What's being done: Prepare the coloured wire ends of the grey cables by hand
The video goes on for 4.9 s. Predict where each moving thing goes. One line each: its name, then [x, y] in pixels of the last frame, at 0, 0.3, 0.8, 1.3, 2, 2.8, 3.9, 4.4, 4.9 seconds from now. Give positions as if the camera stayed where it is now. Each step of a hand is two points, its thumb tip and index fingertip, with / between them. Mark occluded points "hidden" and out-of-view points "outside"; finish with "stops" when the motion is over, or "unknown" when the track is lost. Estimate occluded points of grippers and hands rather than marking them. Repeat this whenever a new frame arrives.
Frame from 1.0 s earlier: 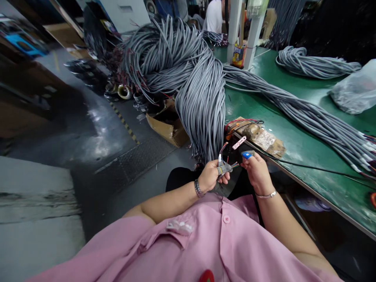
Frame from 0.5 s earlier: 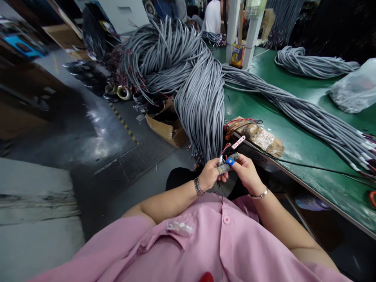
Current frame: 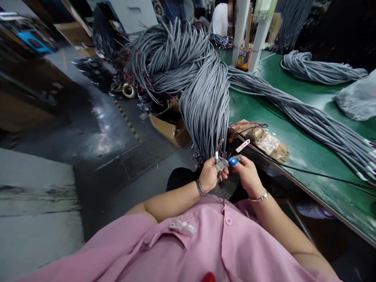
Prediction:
bunch of grey cables with coloured wire ends: [222, 164] [220, 163] [222, 164] [222, 160] [229, 156] [226, 158] [227, 165] stops
left hand: [226, 162]/[225, 164] [224, 160]/[224, 162] [226, 161]/[224, 165] [227, 158]/[226, 160] [234, 155]/[232, 157] [230, 156]/[230, 159] [231, 165]/[228, 168] stops
right hand: [231, 160]/[233, 163] [231, 163]/[233, 165] [231, 160]/[232, 163] [252, 145]/[240, 150] [250, 141]/[241, 145] [251, 143]/[242, 147] [232, 162]/[234, 162] [233, 162]/[234, 164] [235, 161]/[236, 162]

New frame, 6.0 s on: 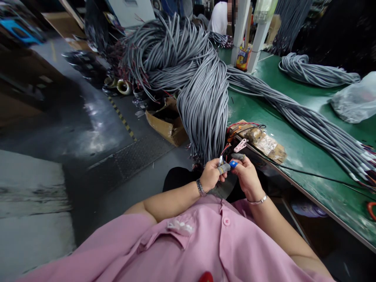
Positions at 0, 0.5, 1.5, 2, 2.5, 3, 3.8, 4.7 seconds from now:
bunch of grey cables with coloured wire ends: [224, 168] [223, 164] [228, 159] [223, 159] [226, 169] [226, 169] [224, 169] [223, 168]
left hand: [230, 165]/[226, 170] [228, 163]/[226, 166] [232, 158]/[231, 160] [227, 157]/[226, 159] [232, 169]/[229, 171] [233, 168]/[228, 172] [230, 167]/[226, 171] [229, 167]/[226, 170]
right hand: [232, 163]/[235, 158] [247, 152]/[242, 153] [253, 142]/[241, 147] [249, 148]/[237, 152] [230, 165]/[229, 163] [232, 164]/[230, 165] [241, 158]/[239, 156] [243, 155]/[237, 156]

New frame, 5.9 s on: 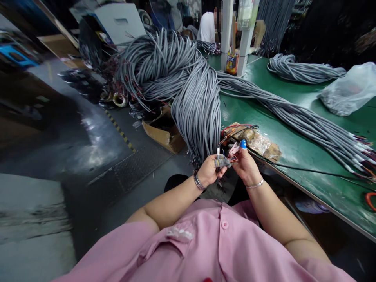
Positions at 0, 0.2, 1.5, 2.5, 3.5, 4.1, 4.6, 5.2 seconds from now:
bunch of grey cables with coloured wire ends: [223, 162] [222, 162] [219, 171] [218, 172] [224, 161] [221, 169] [221, 172] [221, 163]
left hand: [227, 161]/[227, 162] [227, 160]/[227, 162] [224, 168]/[220, 172] [224, 168]/[221, 173] [228, 158]/[227, 162] [227, 167]/[224, 170] [226, 169]/[223, 173] [225, 160]/[224, 163]
right hand: [243, 142]/[235, 149] [245, 142]/[235, 147] [228, 171]/[226, 167] [227, 167]/[227, 169] [241, 144]/[236, 149] [232, 165]/[230, 164] [229, 168]/[228, 168] [247, 146]/[236, 151]

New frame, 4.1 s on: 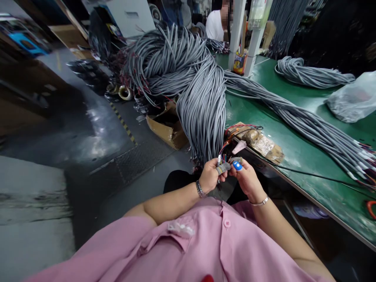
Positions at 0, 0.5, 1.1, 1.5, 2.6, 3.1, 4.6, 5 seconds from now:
bunch of grey cables with coloured wire ends: [224, 167] [223, 170] [223, 161] [226, 160] [225, 159] [221, 160] [224, 159] [222, 165]
left hand: [229, 165]/[226, 168] [229, 168]/[225, 172] [228, 159]/[226, 161] [231, 157]/[230, 161] [229, 156]/[229, 159] [224, 158]/[224, 160] [228, 156]/[227, 158] [223, 161]/[230, 164]
right hand: [235, 164]/[233, 163] [231, 166]/[231, 167] [250, 146]/[239, 151] [247, 142]/[239, 147] [246, 143]/[239, 147] [248, 144]/[239, 148] [248, 144]/[238, 147] [244, 155]/[237, 157]

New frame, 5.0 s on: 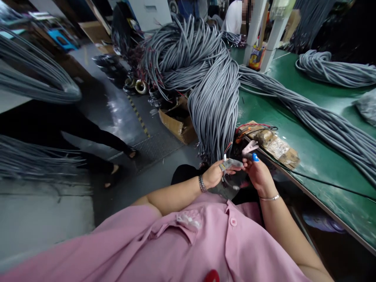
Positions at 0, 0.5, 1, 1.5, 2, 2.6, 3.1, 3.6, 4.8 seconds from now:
bunch of grey cables with coloured wire ends: [230, 164] [231, 174] [232, 176] [230, 172] [227, 168] [235, 166] [237, 162] [236, 166] [236, 161]
left hand: [232, 161]/[239, 165] [235, 179]/[233, 182] [237, 179]/[233, 180] [236, 171]/[233, 175] [231, 167]/[231, 169] [240, 166]/[237, 169] [242, 163]/[240, 165] [241, 166]/[237, 169] [241, 160]/[239, 164]
right hand: [254, 156]/[247, 158] [237, 168]/[237, 169] [236, 171]/[235, 171] [236, 169]/[237, 169] [235, 170]/[237, 171] [261, 147]/[249, 150] [260, 143]/[251, 149] [260, 145]/[247, 149] [256, 145]/[249, 147]

